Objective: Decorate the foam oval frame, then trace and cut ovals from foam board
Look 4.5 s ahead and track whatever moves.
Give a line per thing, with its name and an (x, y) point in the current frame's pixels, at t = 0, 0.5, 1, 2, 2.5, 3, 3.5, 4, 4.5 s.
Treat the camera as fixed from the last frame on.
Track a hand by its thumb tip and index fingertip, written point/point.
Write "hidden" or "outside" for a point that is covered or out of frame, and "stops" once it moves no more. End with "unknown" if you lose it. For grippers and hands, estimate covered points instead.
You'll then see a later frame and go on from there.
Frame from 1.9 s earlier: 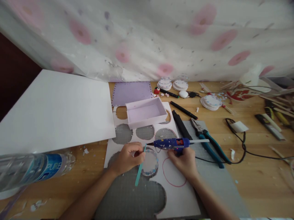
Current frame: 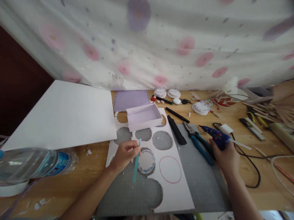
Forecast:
teal tweezers: (137, 163) (147, 161) (170, 154) (165, 146) stops
left hand: (138, 148)/(138, 157) (145, 146)/(143, 155) (145, 140)/(144, 151) (146, 151)/(142, 156) stops
right hand: (211, 139)/(218, 142) (176, 159)/(181, 156) (162, 149)/(165, 157) (160, 145)/(164, 146) stops

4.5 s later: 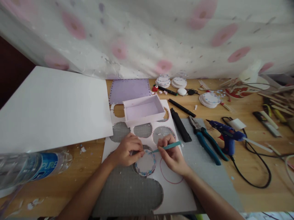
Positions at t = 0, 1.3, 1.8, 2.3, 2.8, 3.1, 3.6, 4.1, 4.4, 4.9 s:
teal tweezers: (166, 147) (165, 148) (172, 139) (166, 144) (162, 141) stops
left hand: (145, 152)/(142, 157) (144, 152)/(142, 157) (144, 153)/(140, 158) (139, 148)/(141, 146) (140, 149)/(135, 157) stops
right hand: (160, 146)/(165, 148) (159, 146)/(163, 148) (166, 138)/(170, 138) (162, 144)/(162, 142) (160, 142)/(159, 141) (158, 142)/(158, 140) (157, 141)/(159, 140) stops

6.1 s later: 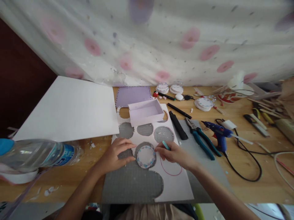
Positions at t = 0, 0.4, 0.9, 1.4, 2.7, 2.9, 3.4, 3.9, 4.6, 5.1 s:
teal tweezers: (166, 146) (167, 154) (167, 154) (169, 152) (170, 149) (190, 143) (191, 130) (167, 124) (168, 122) (160, 132)
left hand: (134, 156)/(137, 147) (141, 167)/(146, 147) (146, 164)/(148, 147) (147, 162)/(148, 146) (145, 163)/(149, 146) (139, 149)/(142, 134) (136, 128)/(136, 128) (135, 132)/(139, 132) (135, 132)/(139, 132) (138, 133)/(138, 125)
right hand: (156, 147)/(158, 153) (153, 151)/(156, 156) (154, 150)/(158, 155) (157, 147)/(158, 150) (162, 145)/(158, 147) (189, 130)/(176, 135) (181, 128)/(180, 127) (160, 124)/(159, 125) (162, 121)/(161, 121) (154, 131)/(154, 132)

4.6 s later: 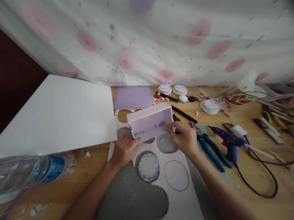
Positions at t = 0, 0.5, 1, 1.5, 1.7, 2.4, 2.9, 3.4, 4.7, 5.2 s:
teal tweezers: (174, 130) (165, 144) (166, 153) (196, 151) (195, 149) (170, 136) (154, 135) (155, 135) (169, 147) (170, 145)
shallow lilac box: (151, 122) (148, 117) (147, 118) (147, 118) (148, 118) (148, 123) (149, 123) (149, 123) (140, 119) (137, 118)
left hand: (136, 140)/(140, 141) (139, 142)/(139, 132) (129, 148)/(131, 150) (108, 157)/(105, 151) (136, 136)/(135, 124) (139, 140)/(144, 138) (139, 142)/(144, 139) (139, 142)/(144, 139) (136, 138)/(140, 135) (137, 143)/(142, 140)
right hand: (166, 128)/(165, 128) (158, 142)/(158, 142) (161, 152)/(160, 153) (184, 148)/(185, 147) (183, 146)/(185, 145) (164, 135)/(164, 138) (151, 134)/(151, 137) (153, 133)/(152, 137) (163, 146)/(169, 149) (164, 144)/(170, 148)

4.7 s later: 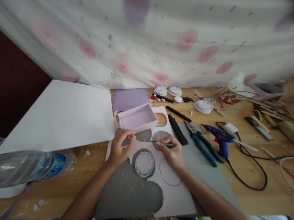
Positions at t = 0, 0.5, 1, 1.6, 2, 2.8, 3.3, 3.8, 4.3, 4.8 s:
blue hot glue gun: (221, 136) (221, 136) (221, 136) (221, 136) (221, 136) (221, 136) (221, 136) (216, 133) (212, 131) (173, 144)
teal tweezers: (163, 144) (163, 142) (160, 144) (160, 144) (160, 144) (141, 151) (136, 159) (133, 159) (134, 160) (137, 164)
left hand: (132, 135)/(135, 132) (134, 141)/(138, 137) (142, 144)/(143, 144) (141, 143)/(143, 144) (142, 144)/(143, 144) (139, 144)/(139, 153) (137, 143)/(136, 148) (136, 144)/(133, 150) (137, 148)/(133, 152) (140, 151)/(136, 155)
right hand: (157, 142)/(163, 145) (158, 141)/(164, 144) (156, 144)/(162, 147) (156, 144)/(163, 146) (156, 144)/(163, 147) (145, 158)/(143, 161) (155, 159)/(146, 153) unknown

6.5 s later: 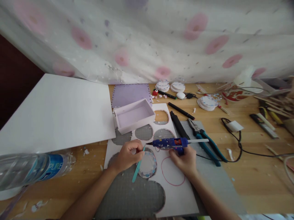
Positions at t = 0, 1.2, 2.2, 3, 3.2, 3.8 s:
blue hot glue gun: (172, 143) (231, 144) stops
teal tweezers: (138, 166) (136, 163) (176, 152) (176, 144) (172, 145) (168, 148)
decorated foam oval: (147, 164) (147, 164) (147, 165) (146, 154) stops
left hand: (142, 152)/(137, 156) (139, 146)/(135, 153) (142, 160)/(140, 162) (145, 142)/(141, 147) stops
right hand: (173, 148)/(174, 149) (237, 158)/(250, 167) (168, 145)/(172, 148) (167, 137)/(171, 141) (164, 140)/(167, 144) (162, 143)/(166, 146)

